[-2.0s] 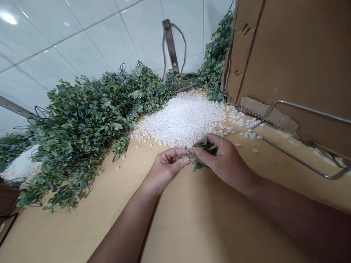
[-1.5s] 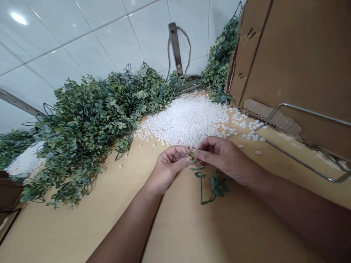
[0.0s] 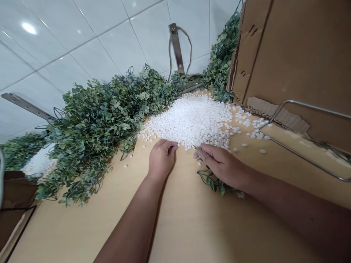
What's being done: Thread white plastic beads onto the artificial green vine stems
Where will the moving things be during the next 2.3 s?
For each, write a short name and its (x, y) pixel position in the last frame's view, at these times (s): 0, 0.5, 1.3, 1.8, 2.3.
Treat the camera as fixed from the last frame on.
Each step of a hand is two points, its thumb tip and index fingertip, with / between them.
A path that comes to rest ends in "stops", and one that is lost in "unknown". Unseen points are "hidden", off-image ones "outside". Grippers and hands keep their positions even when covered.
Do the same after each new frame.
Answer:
green artificial vine sprig: (216, 181) (219, 184) (222, 186) stops
left hand: (175, 146)/(178, 146) (197, 153)/(195, 150) (196, 154)/(194, 150) (197, 154)/(194, 150) (200, 156)/(195, 153)

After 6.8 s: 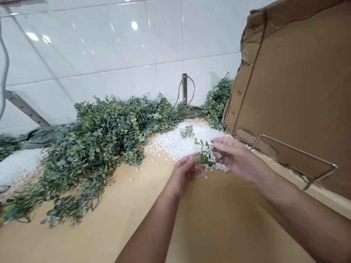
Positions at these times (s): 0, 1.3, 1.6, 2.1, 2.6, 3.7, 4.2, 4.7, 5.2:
green artificial vine sprig: (207, 153) (222, 175) (220, 175) (213, 180) (209, 178) (212, 177) (213, 178) (211, 180) (213, 168)
left hand: (194, 157)/(198, 157) (207, 176)/(213, 176) (201, 167)/(201, 167) (201, 164)/(199, 162) (204, 165)/(201, 163) (208, 166)/(205, 165) (211, 169)/(210, 168) (210, 167)/(208, 166) (207, 170)/(204, 164)
right hand: (212, 144)/(213, 143) (214, 156)/(221, 166) (212, 159)/(216, 170) (203, 166)/(205, 177) (203, 171)/(208, 179) (209, 168)/(211, 178) (209, 169)/(211, 177) (207, 168)/(208, 177) (215, 151)/(218, 159)

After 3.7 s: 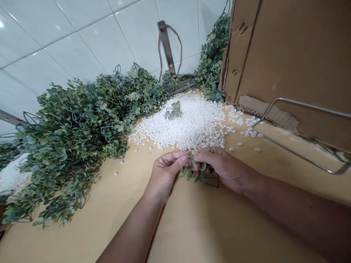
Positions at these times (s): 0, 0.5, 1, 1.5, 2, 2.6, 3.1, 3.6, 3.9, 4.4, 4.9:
green artificial vine sprig: (197, 170) (199, 173) (196, 175) (198, 159) (198, 165) (205, 164) (200, 169) (204, 173) (200, 173) (197, 171) (219, 159)
left hand: (192, 157)/(191, 155) (196, 160)/(196, 158) (195, 158)/(194, 156) (188, 164)/(189, 153) (189, 161)/(186, 160) (170, 152)/(171, 147) (175, 150)/(179, 147) (185, 150)/(181, 146) (190, 154)/(189, 151) (194, 157)/(189, 153) (196, 157)/(193, 158)
right hand: (194, 159)/(197, 172) (195, 160)/(196, 171) (191, 160)/(193, 170) (201, 136)/(205, 146) (190, 168)/(191, 160) (192, 151)/(198, 158) (186, 159)/(192, 164) (190, 158)/(199, 164) (189, 156)/(197, 163) (187, 154)/(191, 156) (210, 133)/(213, 143)

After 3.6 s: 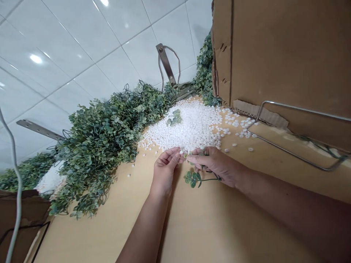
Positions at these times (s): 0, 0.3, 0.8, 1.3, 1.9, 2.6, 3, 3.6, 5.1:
green artificial vine sprig: (196, 172) (194, 171) (193, 171) (204, 159) (198, 168) (193, 173) (195, 170) (196, 172) (187, 171)
left hand: (182, 153)/(180, 150) (186, 156)/(186, 153) (189, 158)/(187, 155) (191, 158)/(190, 159) (184, 156)/(184, 152) (184, 160)/(181, 155) (186, 161)/(183, 156) (192, 163)/(188, 162) (179, 162)/(184, 163)
right hand: (184, 159)/(193, 165) (183, 158)/(192, 163) (183, 156)/(188, 158) (196, 139)/(199, 146) (185, 158)/(190, 164) (186, 163)/(188, 169) (190, 163)/(192, 170) (191, 164)/(193, 172) (181, 166)/(179, 168)

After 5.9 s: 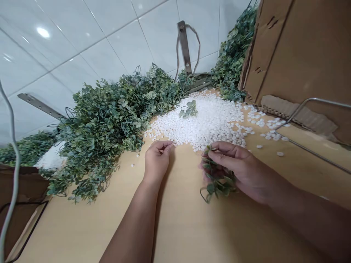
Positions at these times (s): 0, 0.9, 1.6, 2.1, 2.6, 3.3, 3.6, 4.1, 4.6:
green artificial vine sprig: (216, 179) (217, 189) (218, 188) (221, 189) (221, 191) (221, 191) (221, 192) (222, 192) (219, 190)
left hand: (172, 146)/(174, 145) (192, 147)/(188, 143) (202, 158)/(199, 151) (201, 159)/(197, 155) (204, 162)/(198, 158) (205, 163)/(200, 161) (206, 161)/(200, 160) (206, 159)/(202, 157) (205, 154)/(202, 155)
right hand: (203, 155)/(207, 159) (199, 163)/(204, 173) (200, 163)/(212, 174) (199, 164)/(203, 171) (200, 164)/(206, 174) (202, 163)/(207, 174) (201, 163)/(207, 173) (198, 163)/(206, 172) (197, 162)/(204, 169)

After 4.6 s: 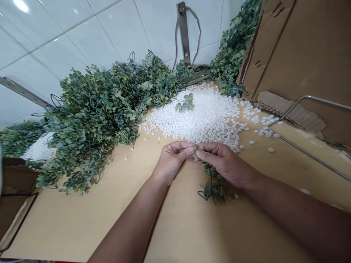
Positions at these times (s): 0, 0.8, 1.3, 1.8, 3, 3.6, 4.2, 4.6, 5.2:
small green artificial vine sprig: (185, 104) (185, 104) (185, 104) (185, 104) (192, 135) (182, 132) (186, 132) (163, 124) (154, 126)
left hand: (200, 148)/(197, 148) (199, 144)/(197, 148) (201, 148)/(197, 155) (201, 150)/(201, 157) (194, 142)/(193, 137) (185, 136)/(188, 134) (184, 136)/(189, 133) (156, 126)/(159, 125) (146, 125)/(149, 128)

